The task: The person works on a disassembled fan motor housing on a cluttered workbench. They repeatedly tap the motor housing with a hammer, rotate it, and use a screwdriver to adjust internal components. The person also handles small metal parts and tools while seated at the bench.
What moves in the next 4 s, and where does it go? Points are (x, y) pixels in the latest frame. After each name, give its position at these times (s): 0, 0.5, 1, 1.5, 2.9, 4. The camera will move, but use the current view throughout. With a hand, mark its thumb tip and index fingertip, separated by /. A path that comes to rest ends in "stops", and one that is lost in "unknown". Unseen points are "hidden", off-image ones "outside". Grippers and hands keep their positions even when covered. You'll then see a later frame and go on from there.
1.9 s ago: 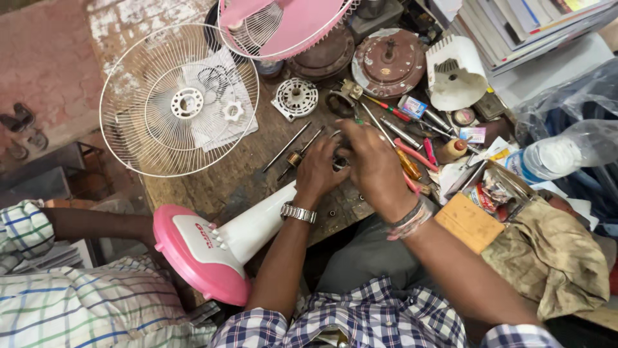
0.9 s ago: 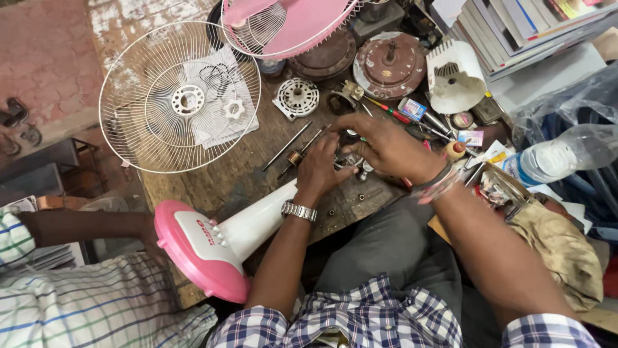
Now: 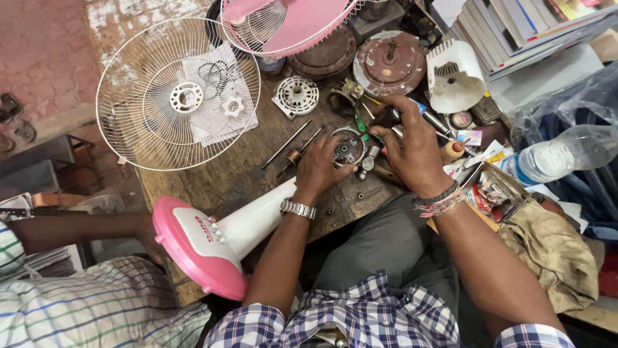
black-handled screwdriver: (382, 120) (380, 123) (375, 125) (377, 128) (374, 118) (359, 134)
right hand: (372, 128)/(387, 98) (373, 130)/(380, 104) (368, 134)/(376, 107) (371, 139)/(374, 116) (363, 124)/(377, 89) (343, 141)/(357, 109)

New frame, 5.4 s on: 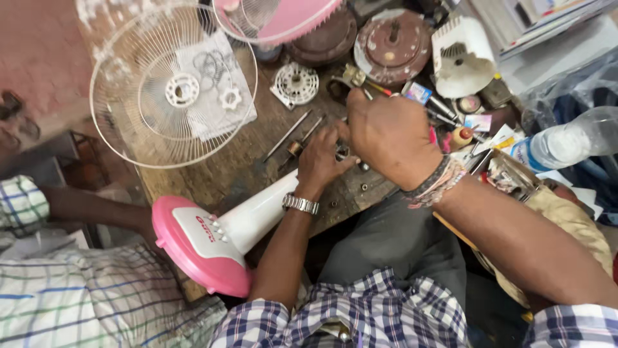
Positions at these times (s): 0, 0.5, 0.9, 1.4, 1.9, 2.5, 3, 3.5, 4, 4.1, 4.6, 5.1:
silver round motor end cover: (342, 147) (346, 141) (350, 136) (351, 139) (353, 145) (350, 140) stops
right hand: (338, 124)/(362, 114) (339, 141)/(343, 124) (367, 132)/(374, 111) (424, 145)/(427, 133) (396, 152)/(388, 144) (476, 141)/(414, 112) (445, 138)/(390, 120) (444, 135)/(388, 118) (448, 133)/(395, 114) (450, 136)/(400, 115) (455, 138)/(405, 115) (453, 139)/(408, 116)

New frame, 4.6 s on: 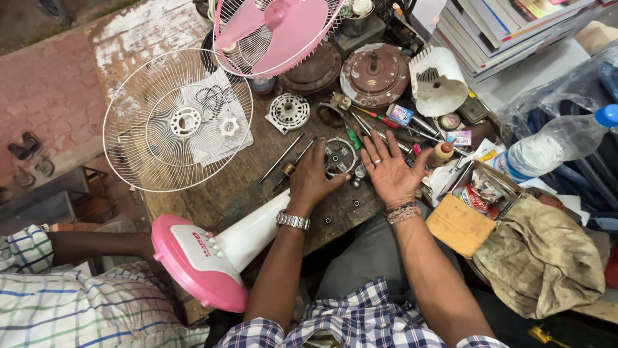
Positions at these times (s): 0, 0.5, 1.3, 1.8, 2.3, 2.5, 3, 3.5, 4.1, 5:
silver round motor end cover: (337, 157) (337, 158) (336, 159) (336, 159) (336, 160) (335, 162) (297, 132) (282, 131) (284, 140) (284, 140)
dark motor housing with gearbox: (331, 112) (331, 112) (331, 112) (331, 112) (331, 112) (331, 112) (331, 112) (331, 112) (335, 114) (312, 138)
pink and white fan base with stand: (218, 252) (218, 252) (218, 252) (218, 252) (218, 252) (218, 252) (194, 260) (192, 249) (187, 232) (187, 232)
left hand: (348, 178)/(321, 138) (349, 179)/(322, 138) (346, 167)/(298, 133) (347, 180)/(307, 134) (344, 187)/(318, 143) (341, 186)/(313, 136) (306, 156)/(272, 121) (294, 149)/(261, 121) (327, 118)/(319, 95) (290, 136)/(283, 135)
right hand: (433, 150)/(386, 131) (432, 151)/(389, 132) (404, 175)/(496, 130) (460, 135)/(427, 117) (403, 166)/(375, 160) (406, 166)/(378, 159) (405, 166)/(375, 158) (400, 166)/(372, 159) (417, 164)/(381, 157) (322, 191)/(339, 146)

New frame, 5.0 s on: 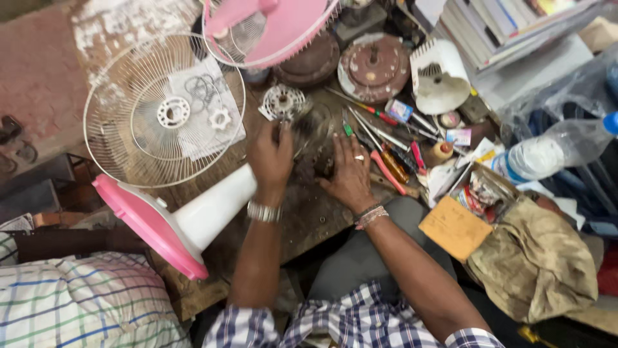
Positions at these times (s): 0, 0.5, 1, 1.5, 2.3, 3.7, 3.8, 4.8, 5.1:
dark motor housing with gearbox: (310, 128) (321, 182) (335, 158) (334, 158) (331, 158) (330, 160) (330, 160) (327, 161) (326, 165)
black-handled screwdriver: (401, 159) (401, 159) (398, 155) (395, 152) (362, 158) (327, 168) (319, 168) hidden hidden
dark metal motor stator: (325, 162) (334, 126) (338, 120) stops
left hand: (287, 125)/(280, 124) (306, 179)/(301, 182) (332, 163)/(317, 141) (352, 172)/(318, 138) (340, 176)/(316, 141) (337, 178)/(317, 143) (336, 178)/(317, 143) (339, 176)/(317, 144) (343, 178)/(320, 146)
right hand: (319, 182)/(337, 137) (336, 145)/(347, 106) (389, 169)/(395, 145) (395, 158)/(405, 140) (371, 146)/(389, 113) (345, 162)/(368, 132) (342, 160)/(362, 130) (337, 168)/(331, 160) (336, 172)/(336, 162)

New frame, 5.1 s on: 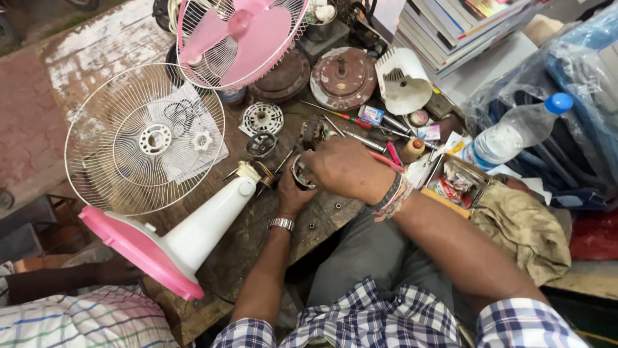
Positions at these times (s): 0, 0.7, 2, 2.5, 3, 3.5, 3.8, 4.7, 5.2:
left hand: (322, 184)/(297, 155) (324, 187)/(314, 170) (323, 183)/(302, 155) stops
right hand: (313, 175)/(313, 166) (308, 177)/(306, 143) (305, 163)/(303, 141) (306, 159)/(313, 143) (310, 164)/(312, 155) (339, 149)/(344, 130) (343, 147)/(356, 131) (338, 143)/(354, 130) (337, 144)/(352, 130)

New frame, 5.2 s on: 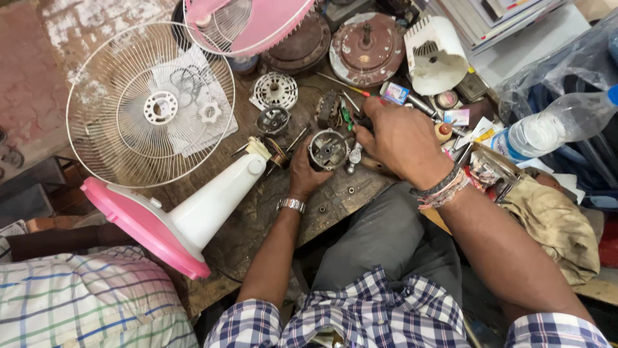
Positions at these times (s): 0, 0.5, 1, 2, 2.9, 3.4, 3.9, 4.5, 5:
black-handled screwdriver: (362, 126) (348, 127) (354, 123) (403, 123) (398, 136) stops
right hand: (357, 131)/(374, 115) (356, 132)/(351, 118) (349, 124)/(366, 101) (407, 133)/(405, 121) (353, 189)/(351, 176) (360, 182)/(356, 172) (333, 204)/(333, 201) (332, 152)/(334, 148) (325, 151)/(326, 147)

